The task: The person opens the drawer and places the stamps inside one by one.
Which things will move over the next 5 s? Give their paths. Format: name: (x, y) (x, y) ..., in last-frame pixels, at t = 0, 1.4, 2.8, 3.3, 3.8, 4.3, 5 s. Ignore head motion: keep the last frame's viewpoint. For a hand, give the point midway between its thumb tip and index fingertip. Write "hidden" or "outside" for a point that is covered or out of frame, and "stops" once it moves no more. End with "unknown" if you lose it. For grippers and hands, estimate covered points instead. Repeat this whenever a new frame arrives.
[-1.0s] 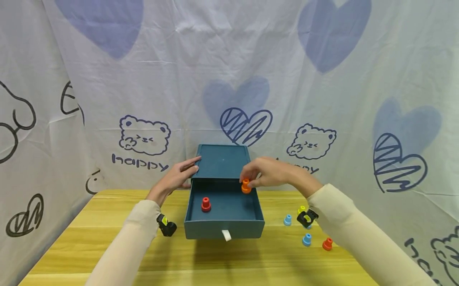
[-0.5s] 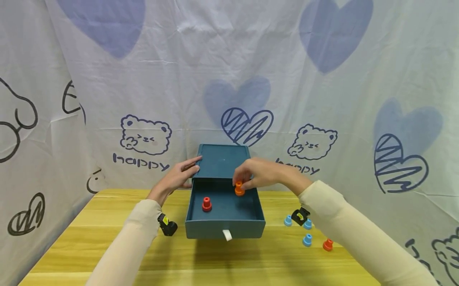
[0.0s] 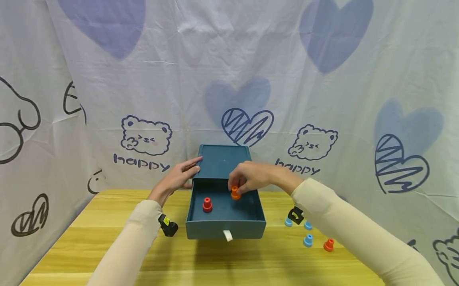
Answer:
orange stamp: (235, 194) (230, 202) stops
right hand: (232, 190) (227, 198) (264, 189) (275, 198) (282, 205) (283, 210) (284, 213)

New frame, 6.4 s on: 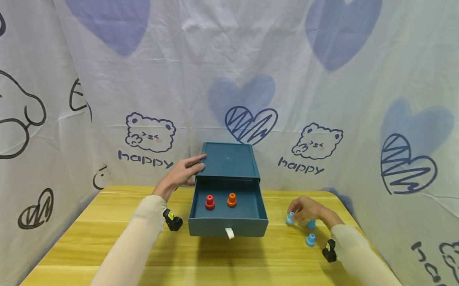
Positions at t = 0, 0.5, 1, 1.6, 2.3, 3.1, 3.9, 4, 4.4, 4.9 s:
light blue stamp: (290, 218) (290, 211) (289, 206) (288, 198) (282, 184) (270, 182) (254, 188) (252, 190) (248, 193) (247, 196)
right hand: (285, 213) (285, 208) (283, 202) (282, 194) (278, 181) (265, 180) (249, 185) (248, 187) (244, 189) (242, 192)

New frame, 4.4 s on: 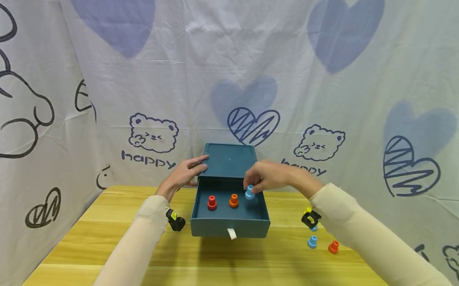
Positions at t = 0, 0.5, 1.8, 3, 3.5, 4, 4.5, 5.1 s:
light blue stamp: (250, 193) (249, 196) (247, 203) stops
right hand: (246, 189) (244, 192) (243, 198) (241, 194) (237, 219) (232, 230) (226, 231) (226, 230)

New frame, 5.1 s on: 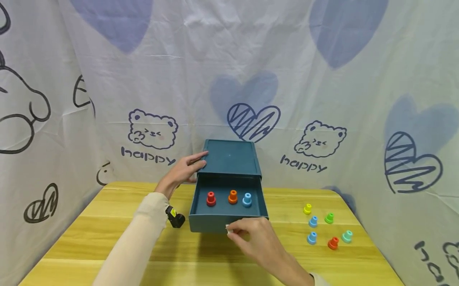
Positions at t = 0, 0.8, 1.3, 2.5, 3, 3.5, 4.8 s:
teal drawer with white pull tab: (228, 216) (228, 212) (228, 206) (228, 189) (228, 186) (228, 184) (229, 181)
right hand: (226, 227) (225, 222) (225, 217) (225, 198) (225, 193) (226, 190) (226, 187)

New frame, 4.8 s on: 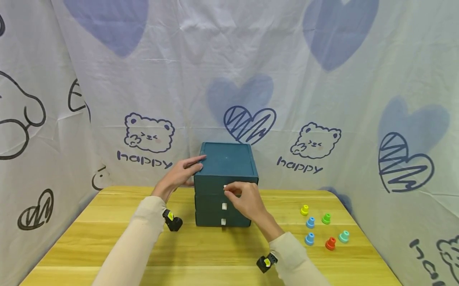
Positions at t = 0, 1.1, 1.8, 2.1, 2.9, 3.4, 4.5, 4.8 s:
right hand: (223, 189) (222, 202) (221, 204) (221, 206) (221, 212) (221, 215) stops

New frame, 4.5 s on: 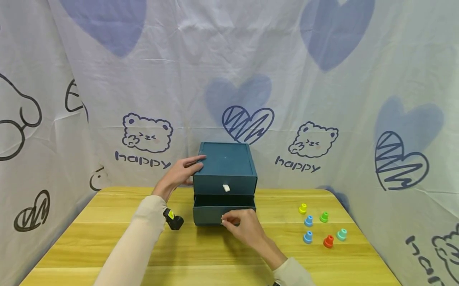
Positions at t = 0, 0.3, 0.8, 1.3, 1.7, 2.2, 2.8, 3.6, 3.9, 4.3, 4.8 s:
teal drawer with white pull tab: (224, 211) (223, 211) (223, 211) (224, 214) (224, 215) (224, 217) (224, 220) (225, 226) (224, 229) stops
right hand: (221, 217) (221, 217) (221, 218) (221, 222) (221, 225) (221, 228) (221, 233) (221, 242) (220, 246) (220, 249) (220, 251)

